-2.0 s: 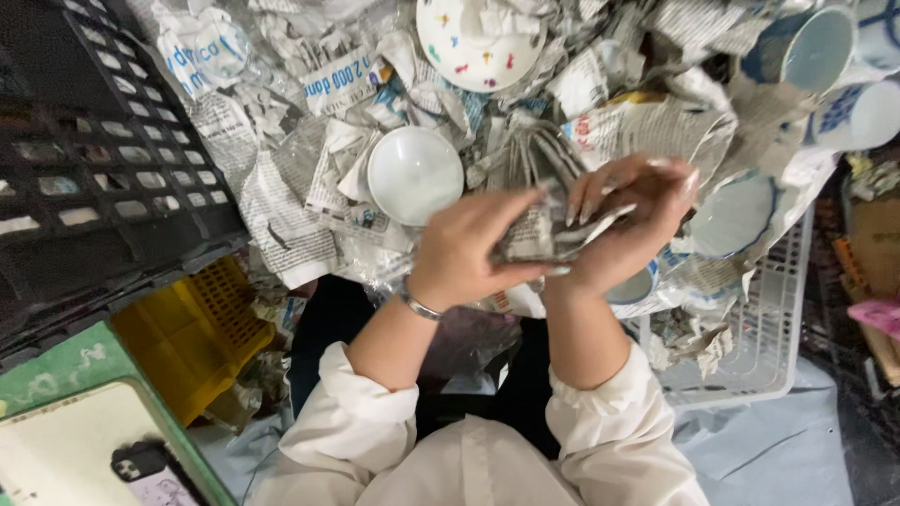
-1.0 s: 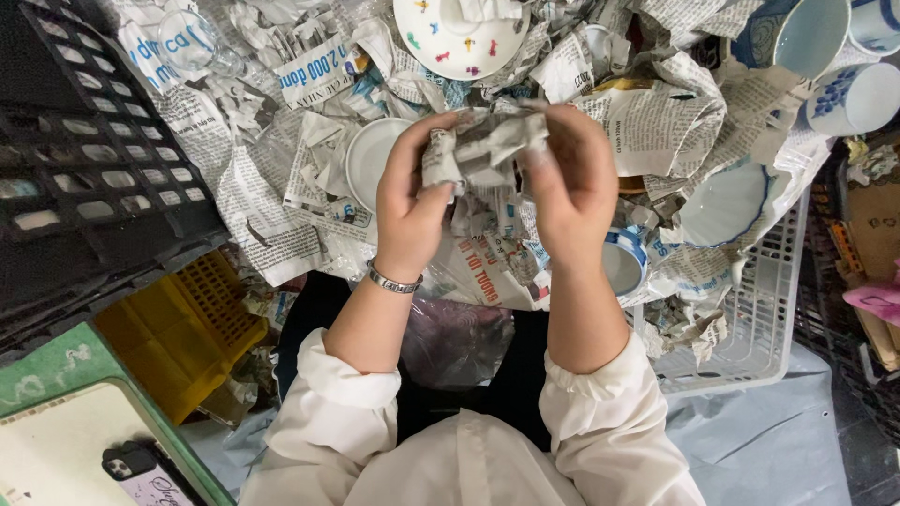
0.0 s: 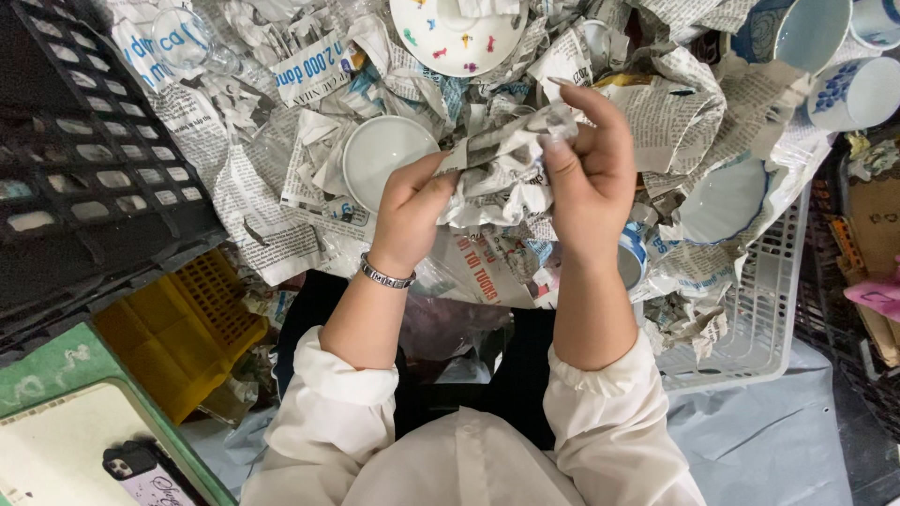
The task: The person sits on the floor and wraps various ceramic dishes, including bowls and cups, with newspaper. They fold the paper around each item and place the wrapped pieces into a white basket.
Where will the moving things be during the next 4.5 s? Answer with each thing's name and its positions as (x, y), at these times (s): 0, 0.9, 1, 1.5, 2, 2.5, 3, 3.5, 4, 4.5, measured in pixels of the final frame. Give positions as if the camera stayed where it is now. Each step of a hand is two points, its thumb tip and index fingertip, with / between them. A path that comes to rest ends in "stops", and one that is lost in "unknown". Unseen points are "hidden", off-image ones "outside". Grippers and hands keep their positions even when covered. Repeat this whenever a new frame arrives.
crumpled newspaper sheet: (503, 169) (490, 177) (485, 181) (452, 163) (486, 169) (491, 157) (489, 168) (466, 164) (458, 284) (421, 375)
left hand: (446, 181)/(463, 166) (448, 183)/(449, 148) (439, 168)/(437, 140) (453, 203)/(459, 152) (438, 166)/(436, 156) (409, 136)/(420, 136) (438, 158)/(429, 164) (402, 146)/(404, 159) (427, 248)/(429, 233) (452, 344)/(469, 326)
right hand: (548, 137)/(574, 94) (505, 206)/(497, 125) (509, 190)/(506, 116) (514, 186)/(512, 142) (563, 151)/(557, 155) (566, 143)/(563, 146) (567, 140)/(567, 157) (557, 166)/(579, 172) (521, 286)/(511, 245) (546, 386)/(530, 317)

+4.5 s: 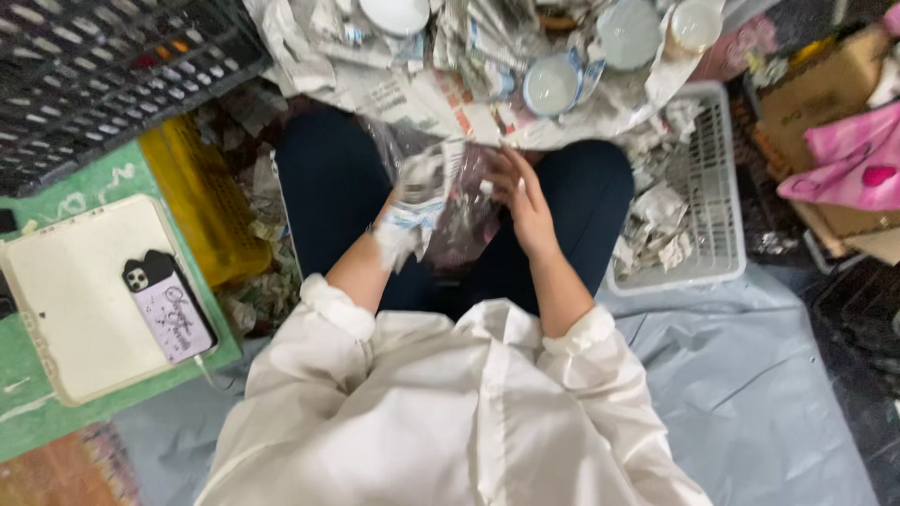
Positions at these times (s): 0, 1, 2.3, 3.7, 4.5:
crumpled newspaper sheet: (419, 201) (481, 189) (478, 201) (473, 193) (470, 188)
left hand: (444, 161)/(457, 155) (450, 197)/(456, 165) (420, 193)/(448, 179) (450, 170)/(452, 160) (451, 168)/(454, 160)
right hand: (518, 175)/(506, 145) (496, 179)/(515, 147) (509, 198)/(514, 197) (495, 206)/(498, 170) (499, 183)/(495, 179)

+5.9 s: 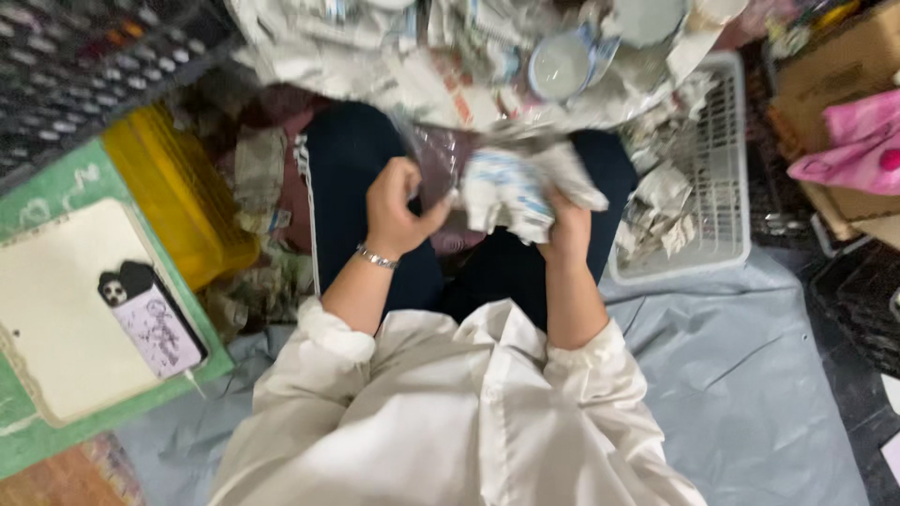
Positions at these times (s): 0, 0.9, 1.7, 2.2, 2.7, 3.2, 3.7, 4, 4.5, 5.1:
crumpled newspaper sheet: (523, 186) (525, 208) (544, 199) (528, 198) (517, 199) (513, 199) (549, 169) (481, 194) (474, 196) (529, 162)
left hand: (448, 184)/(420, 177) (471, 132)/(468, 135) (473, 162)/(467, 171) (455, 195)/(457, 196) (456, 194)/(454, 200) (448, 198)/(449, 200) (455, 199)/(462, 201) (450, 199)/(452, 198) (454, 197)/(455, 200) (440, 181)/(436, 191)
right hand: (545, 183)/(548, 158) (558, 206)/(555, 194) (591, 192)/(579, 191) (570, 190)/(564, 188) (558, 191)/(552, 187) (547, 191)/(541, 187) (578, 153)/(578, 162) (518, 205)/(502, 185) (503, 206)/(492, 186) (557, 176)/(561, 163)

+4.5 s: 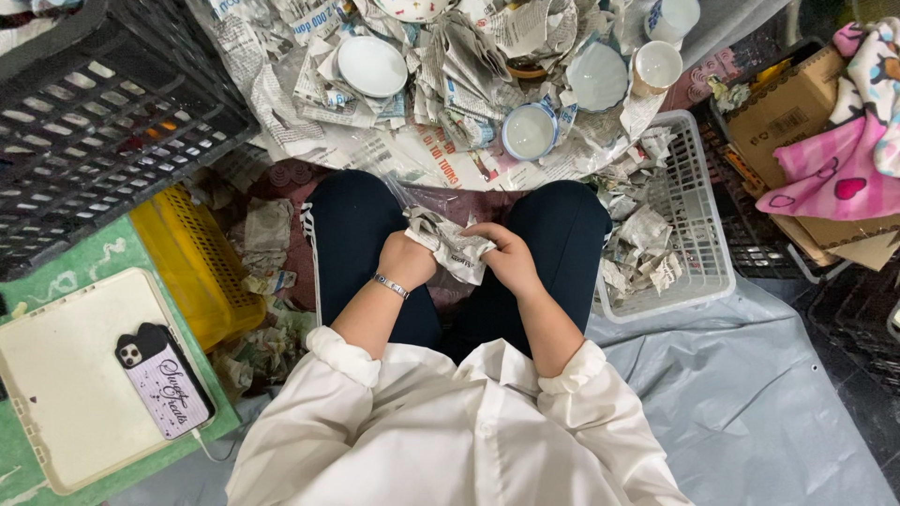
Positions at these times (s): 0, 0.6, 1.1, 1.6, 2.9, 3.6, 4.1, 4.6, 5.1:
crumpled newspaper sheet: (450, 245) (494, 211) (470, 220) (479, 222) (475, 79) (464, 60) (460, 65) (458, 71) (512, 27)
left hand: (433, 248)/(434, 251) (418, 233)/(415, 242) (427, 247)/(425, 251) (428, 251)/(425, 255) (412, 44)/(434, 54) (442, 47)/(449, 46) (453, 54)/(455, 49) (429, 59)/(431, 45) (436, 76)/(417, 69)
right hand: (477, 251)/(464, 234) (520, 220)/(521, 209) (502, 224)/(495, 213) (514, 221)/(508, 208) (506, 77)/(497, 76) (495, 68)/(493, 62) (496, 77)/(490, 53) (497, 68)/(488, 46) (549, 33)/(548, 27)

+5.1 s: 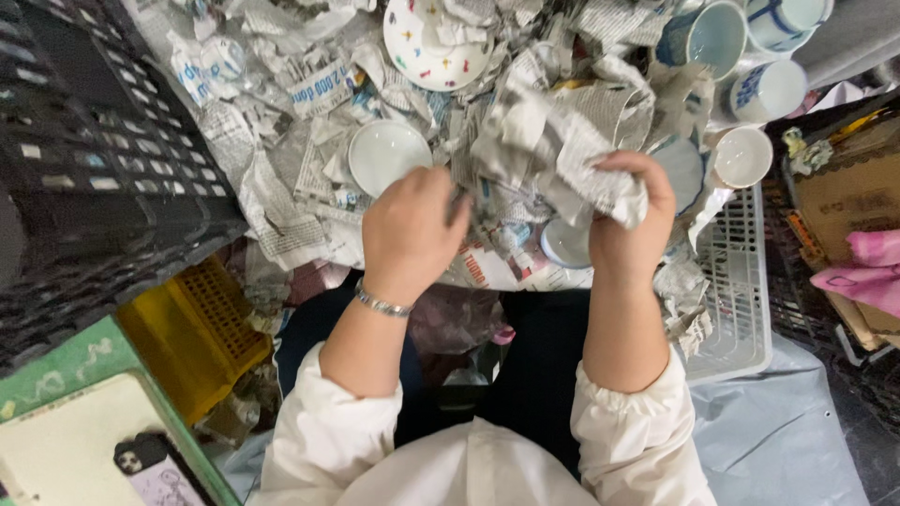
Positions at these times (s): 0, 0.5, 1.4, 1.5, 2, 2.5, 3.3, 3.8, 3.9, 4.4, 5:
crumpled newspaper sheet: (562, 152) (537, 130) (472, 190) (476, 214) (479, 211) (440, 188) (501, 136) (423, 258) (421, 243) (415, 245) (422, 223)
left hand: (462, 209)/(438, 200) (456, 191)/(458, 198) (465, 200)/(452, 188) (473, 210)/(464, 197) (464, 196)/(461, 197) (472, 193)/(463, 179) (352, 153)/(356, 156) (336, 133)/(340, 138) (334, 133)/(340, 135) (345, 137)/(351, 140) (356, 130)/(357, 132)
right hand: (610, 168)/(611, 164) (574, 170)/(560, 157) (484, 240)/(471, 192) (477, 257)/(459, 194) (503, 217)/(491, 184) (461, 238)/(454, 180) (514, 160)/(532, 121) (431, 248)/(416, 226) (423, 241)/(414, 220) (426, 232)/(424, 209) (437, 211)/(426, 178)

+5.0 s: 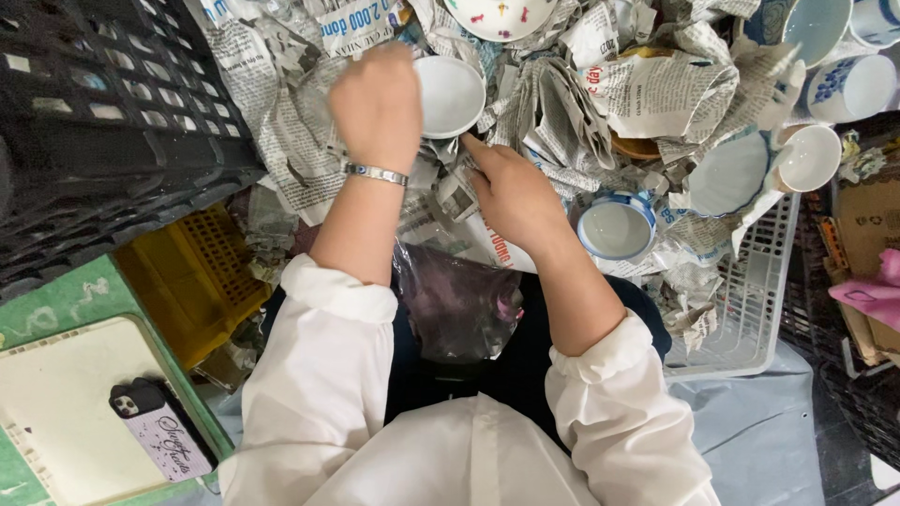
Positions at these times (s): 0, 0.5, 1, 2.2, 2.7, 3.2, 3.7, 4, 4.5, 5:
crumpled newspaper sheet: (457, 190) (490, 145) (472, 114) (449, 134) (451, 140) (437, 146) (417, 185) (420, 188) (420, 207) (426, 209)
small plain white bowl: (443, 97) (417, 107) (404, 110) (375, 112) (381, 118) (390, 119) (420, 113) (431, 115) (422, 113) (416, 106)
left hand: (395, 67)/(396, 69) (385, 103)/(387, 105) (384, 107)/(378, 113) (422, 110)/(422, 111) (431, 105)/(423, 112) (337, 79)/(340, 86) (387, 76)/(377, 92) (401, 83)/(392, 91) (434, 115)/(432, 119) (443, 128)/(442, 130)
right hand: (477, 179)/(469, 138) (514, 147)/(498, 109) (462, 147)/(466, 92) (438, 175)/(432, 157) (446, 215)/(448, 164) (432, 217)/(432, 152) (402, 211)/(437, 149) (417, 215)/(455, 155) (426, 203)/(437, 173) (433, 219)/(440, 180)

